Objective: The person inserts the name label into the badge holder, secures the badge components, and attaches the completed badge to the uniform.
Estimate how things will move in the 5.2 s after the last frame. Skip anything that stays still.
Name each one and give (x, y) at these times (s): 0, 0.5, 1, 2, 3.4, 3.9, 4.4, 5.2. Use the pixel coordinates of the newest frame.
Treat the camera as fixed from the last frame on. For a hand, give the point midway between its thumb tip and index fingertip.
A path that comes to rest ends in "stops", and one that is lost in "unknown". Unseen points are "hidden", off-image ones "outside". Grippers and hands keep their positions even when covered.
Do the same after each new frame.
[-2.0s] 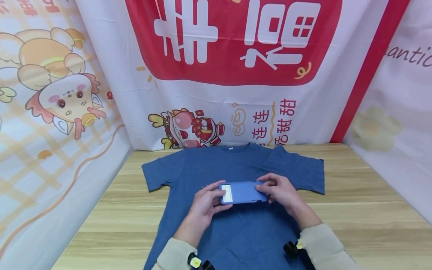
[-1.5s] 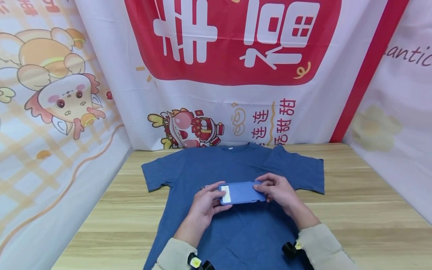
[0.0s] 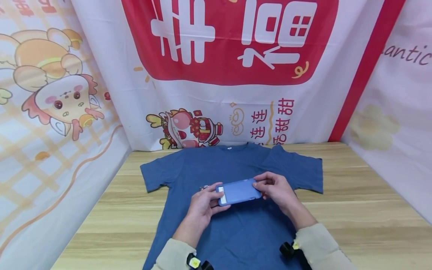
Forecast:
right hand: (250, 181) (252, 180) (251, 180) (250, 182) (241, 182) (240, 182) (243, 182) (244, 183)

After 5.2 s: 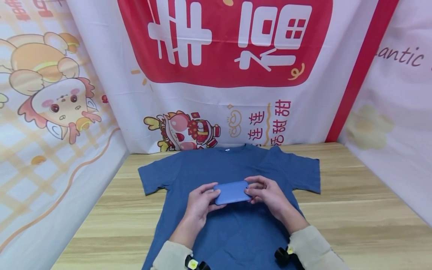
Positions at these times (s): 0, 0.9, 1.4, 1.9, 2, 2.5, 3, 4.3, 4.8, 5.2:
blue badge holder with name card: (232, 192) (234, 187) (233, 186) (233, 195) (233, 195) (232, 194) (230, 194) (173, 189) stops
left hand: (215, 186) (230, 191) (231, 188) (220, 187) (220, 187) (220, 187) (218, 185) (162, 184) stops
right hand: (242, 184) (243, 173) (238, 176) (238, 182) (238, 182) (237, 183) (236, 182) (204, 195) (201, 195) (199, 196)

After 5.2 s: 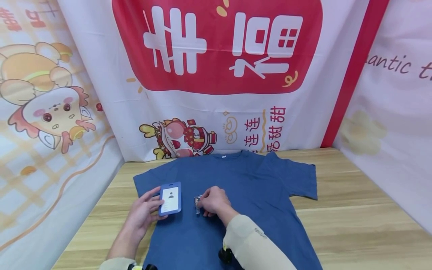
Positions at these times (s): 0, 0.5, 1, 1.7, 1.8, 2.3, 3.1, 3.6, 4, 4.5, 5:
blue badge holder with name card: (170, 198) (171, 198) (173, 198) (176, 198) (177, 197) (186, 197) (201, 199) (206, 198) (215, 199) (222, 203) (223, 203)
metal badge pin with clear strap: (198, 203) (196, 203) (197, 204) (203, 196) (205, 194) (217, 189) (239, 182) (241, 179) (238, 176) (231, 172) (228, 175)
left hand: (158, 192) (159, 193) (161, 191) (164, 191) (165, 191) (174, 191) (189, 191) (193, 190) (203, 190) (211, 192) (212, 194)
right hand: (195, 204) (195, 206) (196, 206) (200, 198) (203, 196) (214, 191) (235, 183) (237, 180) (235, 176) (229, 173) (225, 176)

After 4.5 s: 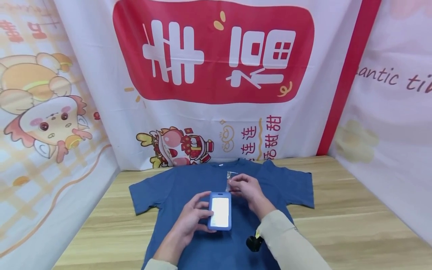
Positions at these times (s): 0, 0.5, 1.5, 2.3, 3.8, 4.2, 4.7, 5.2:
metal badge pin with clear strap: (229, 180) (225, 182) (225, 185) (222, 187) stops
right hand: (226, 181) (222, 183) (221, 186) (219, 189) stops

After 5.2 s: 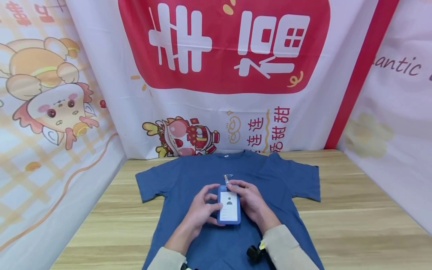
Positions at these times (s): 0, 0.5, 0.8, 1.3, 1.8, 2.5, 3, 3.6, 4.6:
left hand: (217, 194) (217, 189) (218, 176) (224, 173) (224, 173) (223, 175) (224, 175) (223, 177) (225, 178)

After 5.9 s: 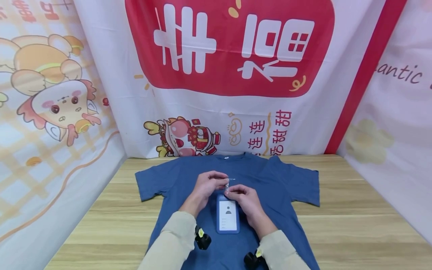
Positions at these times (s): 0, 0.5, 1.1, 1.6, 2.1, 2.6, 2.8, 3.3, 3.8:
left hand: (224, 177) (224, 178) (225, 182) (226, 183) (228, 184) stops
right hand: (222, 190) (229, 186) (232, 183) stops

